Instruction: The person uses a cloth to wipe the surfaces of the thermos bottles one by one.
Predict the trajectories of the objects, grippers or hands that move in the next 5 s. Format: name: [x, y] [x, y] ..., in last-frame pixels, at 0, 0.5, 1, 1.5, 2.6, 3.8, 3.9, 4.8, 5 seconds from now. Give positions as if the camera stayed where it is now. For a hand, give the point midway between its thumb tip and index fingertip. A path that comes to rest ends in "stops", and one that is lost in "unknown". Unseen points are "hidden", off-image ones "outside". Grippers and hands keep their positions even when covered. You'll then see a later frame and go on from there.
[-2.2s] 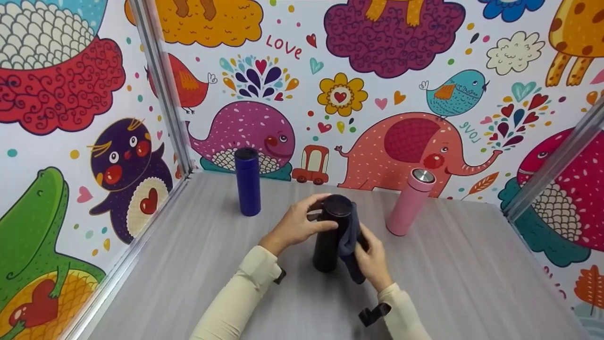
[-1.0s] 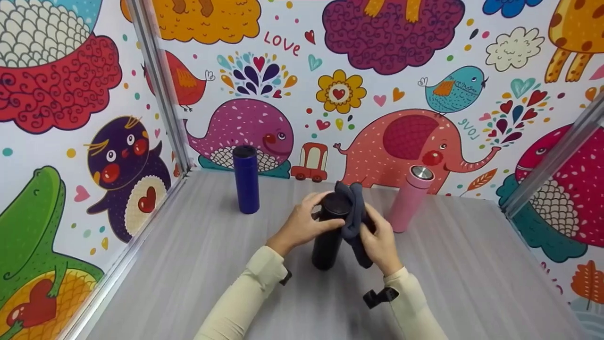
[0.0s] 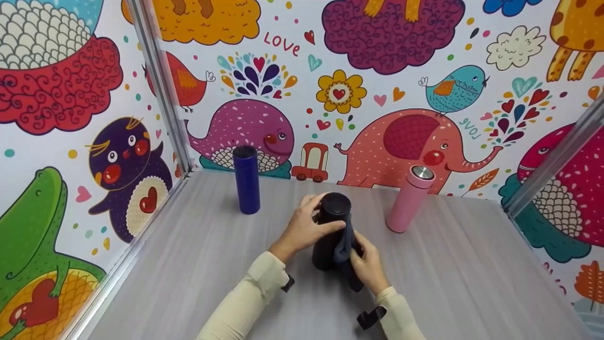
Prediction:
black thermos bottle: [328, 233] [327, 232] [328, 233] [326, 233] [327, 234] [327, 235] [327, 235] [322, 219] [315, 211]
dark blue-gray cloth: [346, 249] [345, 256] [355, 222] [353, 208] [338, 201] [333, 203] [336, 203] [375, 212] [383, 210]
left hand: [338, 212] [331, 211] [332, 211] [333, 211] [331, 211] [332, 212] [332, 211] [301, 199] [280, 195]
right hand: [348, 242] [344, 248] [355, 216] [355, 217] [341, 204] [334, 212] [338, 209] [390, 212] [400, 212]

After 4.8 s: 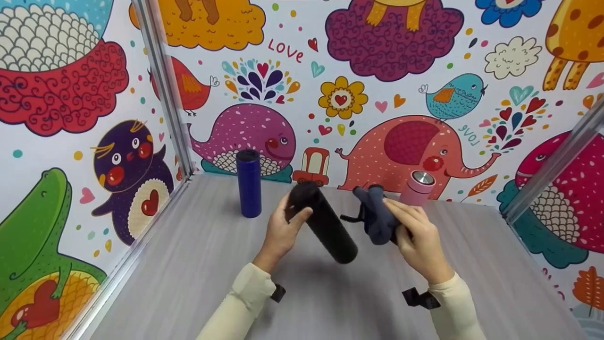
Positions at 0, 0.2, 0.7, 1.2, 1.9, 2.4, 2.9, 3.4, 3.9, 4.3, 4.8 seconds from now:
black thermos bottle: [325, 223] [318, 215] [310, 204] [306, 200] [306, 203] [304, 201] [306, 202] [306, 204] [304, 201] [306, 175] [317, 181]
dark blue-gray cloth: [377, 215] [385, 214] [370, 213] [358, 228] [364, 212] [360, 225] [362, 231] [363, 216] [361, 241] [376, 255] [377, 258]
left hand: [304, 202] [283, 198] [263, 201] [258, 201] [259, 204] [258, 202] [259, 202] [261, 204] [257, 199] [277, 161] [311, 160]
right hand: [392, 215] [402, 216] [379, 214] [366, 227] [373, 215] [368, 225] [371, 232] [370, 219] [370, 241] [388, 253] [389, 258]

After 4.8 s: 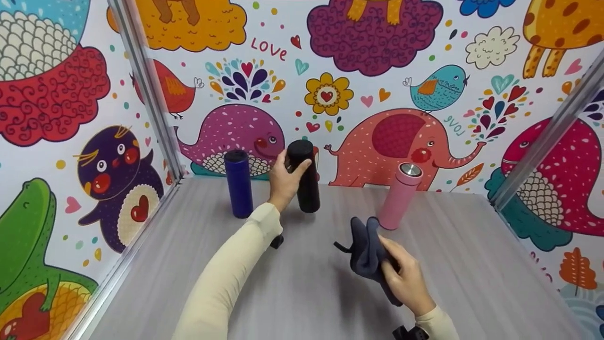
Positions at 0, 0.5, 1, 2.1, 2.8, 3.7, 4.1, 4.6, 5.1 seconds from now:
pink thermos bottle: [399, 196] [399, 196] [399, 196] [399, 196] [399, 196] [396, 199] [377, 200] [341, 226] [336, 232]
dark blue-gray cloth: [368, 251] [367, 252] [370, 250] [379, 244] [371, 256] [384, 264] [397, 254] [387, 238] [374, 218]
left hand: [299, 158] [309, 169] [309, 170] [272, 247] [373, 156] [407, 182] [387, 181] [351, 207] [342, 215]
right hand: [379, 250] [380, 251] [383, 249] [392, 244] [382, 256] [397, 266] [411, 256] [401, 239] [385, 216]

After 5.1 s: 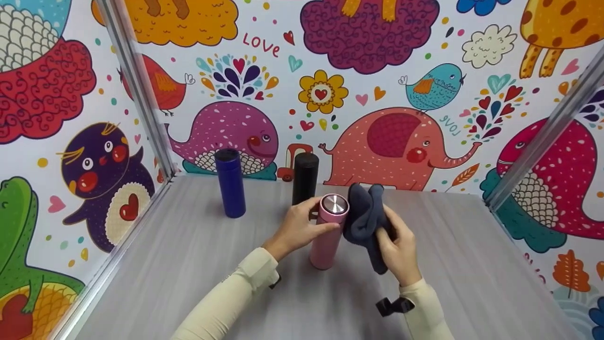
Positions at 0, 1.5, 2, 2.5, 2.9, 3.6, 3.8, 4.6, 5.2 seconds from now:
dark blue-gray cloth: [366, 220] [343, 257] [347, 226] [349, 216] [346, 235] [340, 257] [340, 250] [344, 214] [337, 251]
left hand: [334, 216] [328, 217] [325, 217] [333, 216] [327, 214] [327, 215] [325, 213] [327, 214] [321, 213]
right hand: [377, 218] [343, 245] [351, 221] [352, 213] [346, 227] [340, 246] [342, 239] [346, 212] [336, 241]

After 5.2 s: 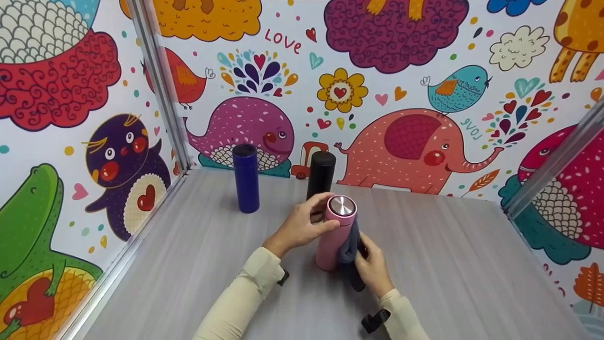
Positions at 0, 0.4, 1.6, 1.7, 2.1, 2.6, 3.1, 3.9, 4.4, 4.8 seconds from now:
dark blue-gray cloth: [351, 251] [347, 257] [356, 219] [355, 225] [348, 255] [346, 256] [353, 216] [343, 209] [353, 208] [357, 215]
right hand: [350, 241] [348, 249] [357, 216] [355, 222] [344, 243] [344, 245] [358, 215] [330, 228] [353, 220] [347, 234]

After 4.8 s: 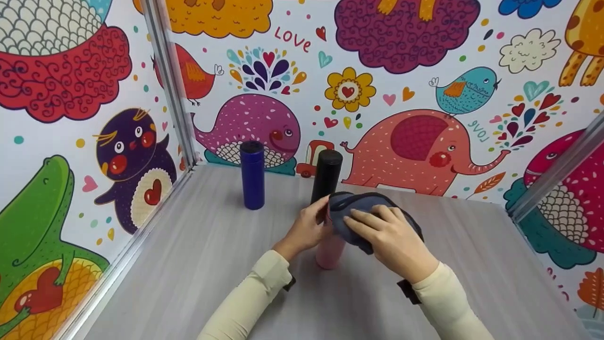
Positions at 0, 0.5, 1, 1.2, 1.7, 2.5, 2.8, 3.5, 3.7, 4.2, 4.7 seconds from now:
pink thermos bottle: [332, 240] [332, 240] [333, 234] [334, 235] [322, 215] [304, 203] [298, 200] [307, 203] [304, 201] [304, 199] [307, 205]
dark blue-gray cloth: [363, 213] [348, 206] [361, 210] [362, 212] [384, 209] [361, 213] [357, 226] [365, 205] [363, 208] [363, 229] [365, 210]
left hand: [339, 214] [339, 218] [343, 213] [343, 214] [292, 195] [260, 199] [256, 198] [264, 199] stops
right hand: [353, 232] [338, 222] [361, 219] [368, 221] [402, 211] [371, 217] [366, 229] [373, 208] [370, 211] [373, 233] [374, 214]

